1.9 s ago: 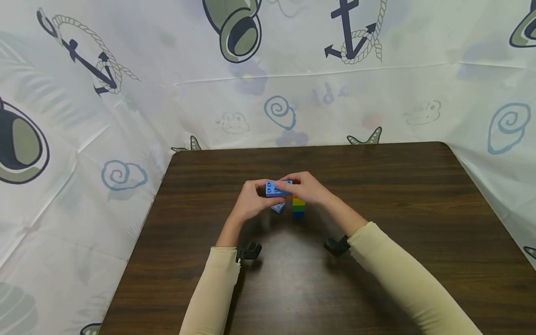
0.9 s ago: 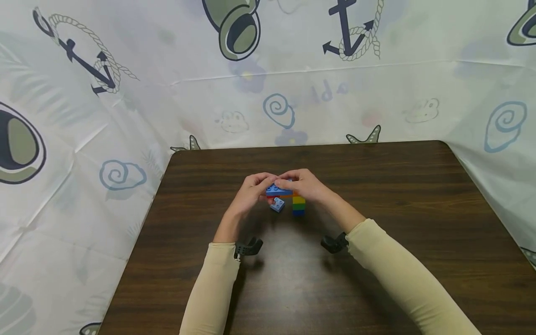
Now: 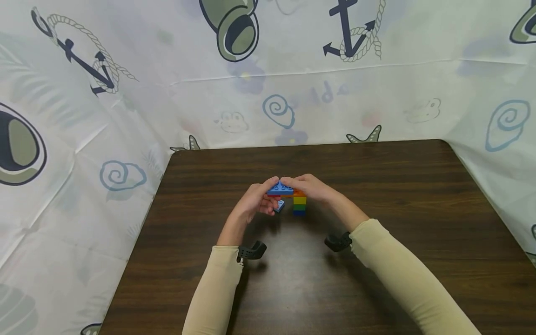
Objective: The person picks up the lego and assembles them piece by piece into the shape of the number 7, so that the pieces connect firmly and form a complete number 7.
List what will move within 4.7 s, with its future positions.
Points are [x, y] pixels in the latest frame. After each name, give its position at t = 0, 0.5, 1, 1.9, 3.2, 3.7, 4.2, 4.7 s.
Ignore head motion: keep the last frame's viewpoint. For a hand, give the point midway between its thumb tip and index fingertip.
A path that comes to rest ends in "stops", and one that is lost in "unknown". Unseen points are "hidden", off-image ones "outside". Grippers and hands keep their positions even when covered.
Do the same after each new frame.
small light blue lego brick: [279, 206] [279, 206] [279, 206] [279, 206] [275, 212] [284, 237] [291, 231] [306, 186]
left hand: [272, 189] [271, 189] [276, 191] [282, 194] stops
right hand: [278, 187] [278, 187] [279, 189] [294, 183] [269, 225] [279, 239] [286, 229] [299, 187]

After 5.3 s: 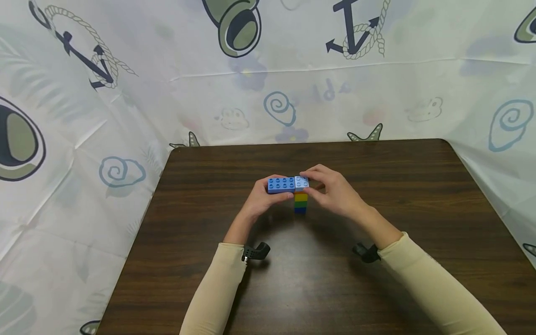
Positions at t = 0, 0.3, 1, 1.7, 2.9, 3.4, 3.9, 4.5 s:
left hand: [284, 188] [283, 188] [285, 188] [296, 182] [292, 183] [270, 182] [264, 185] [269, 184]

